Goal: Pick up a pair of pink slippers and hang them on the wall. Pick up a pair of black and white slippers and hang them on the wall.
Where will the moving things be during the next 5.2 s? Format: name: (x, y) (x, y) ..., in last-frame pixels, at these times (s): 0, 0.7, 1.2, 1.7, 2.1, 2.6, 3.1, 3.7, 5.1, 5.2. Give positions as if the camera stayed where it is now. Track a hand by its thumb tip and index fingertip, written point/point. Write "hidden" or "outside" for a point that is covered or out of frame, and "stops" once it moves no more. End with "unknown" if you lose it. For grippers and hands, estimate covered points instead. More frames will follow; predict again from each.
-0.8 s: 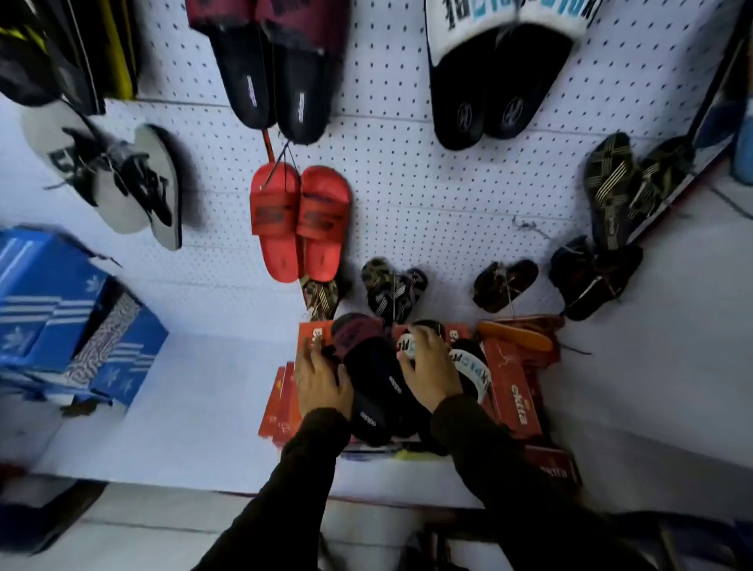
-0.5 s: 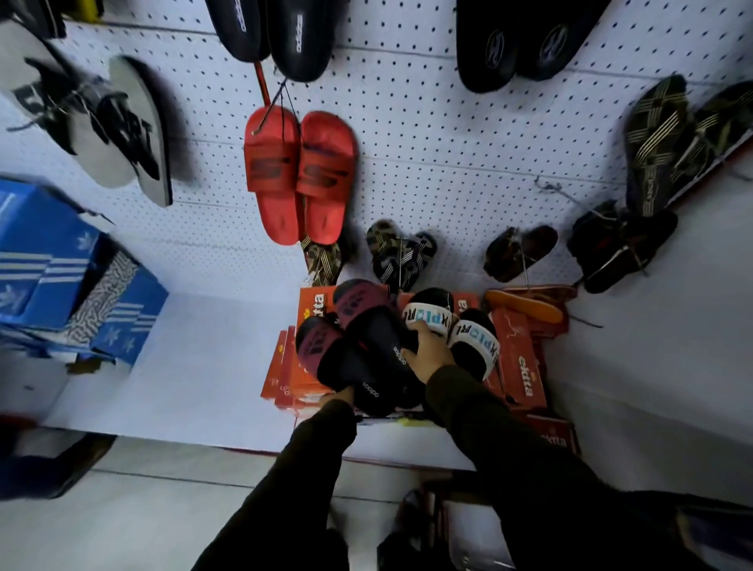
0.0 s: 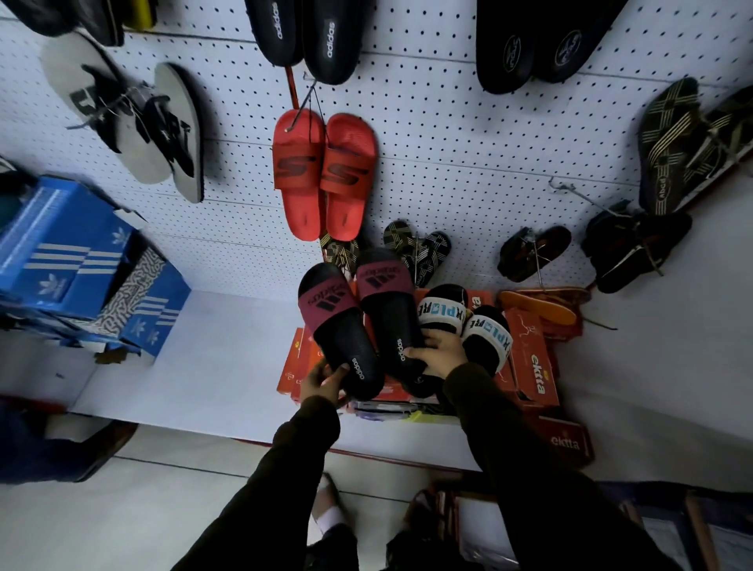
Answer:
pink and black Adidas slipper pair: (367, 326) (325, 125) outside outside outside stops
black and white Explore slipper pair: (464, 336) (464, 336) (464, 336) (464, 336) (464, 336) (449, 344) (464, 346) (485, 302) outside outside
left hand: (347, 367)/(334, 359) (283, 205)/(262, 179) outside (219, 45)/(201, 22) (270, 105)/(247, 98) (390, 294)/(384, 285) (425, 364)/(406, 356) (428, 334)/(417, 327) (512, 42)/(495, 31) (506, 59)/(492, 48)
right hand: (405, 356)/(414, 339) (375, 204)/(396, 175) outside (328, 66)/(356, 38) (341, 118)/(357, 106) (445, 296)/(453, 286) (467, 396)/(476, 384) (491, 362)/(502, 341) (642, 86)/(672, 48) (624, 96)/(651, 61)

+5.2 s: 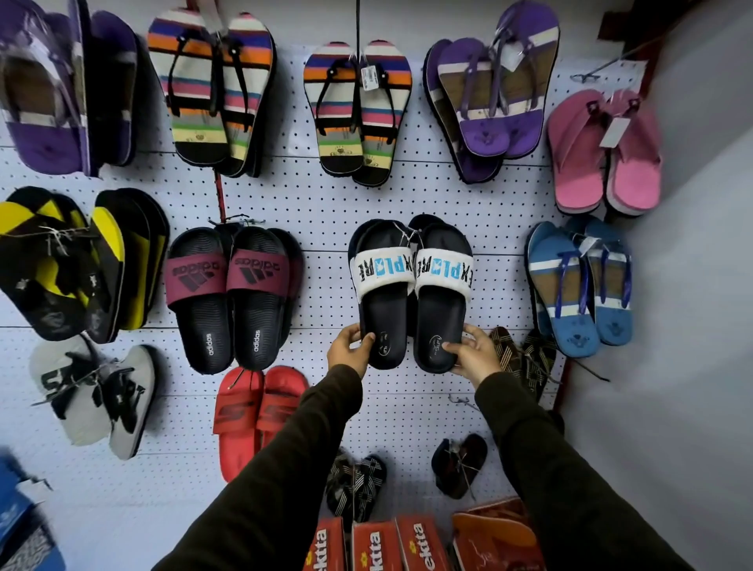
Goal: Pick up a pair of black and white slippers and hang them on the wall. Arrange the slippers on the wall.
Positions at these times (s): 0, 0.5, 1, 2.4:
black and white Explore slipper pair: (412, 295) (411, 284) (403, 280) (378, 282)
left hand: (370, 336)/(363, 329) (392, 297)/(389, 265) (392, 298)/(389, 264) (224, 306)/(215, 271)
right hand: (444, 348)/(455, 328) (428, 293)/(437, 263) (421, 294)/(431, 264) (244, 286)/(252, 250)

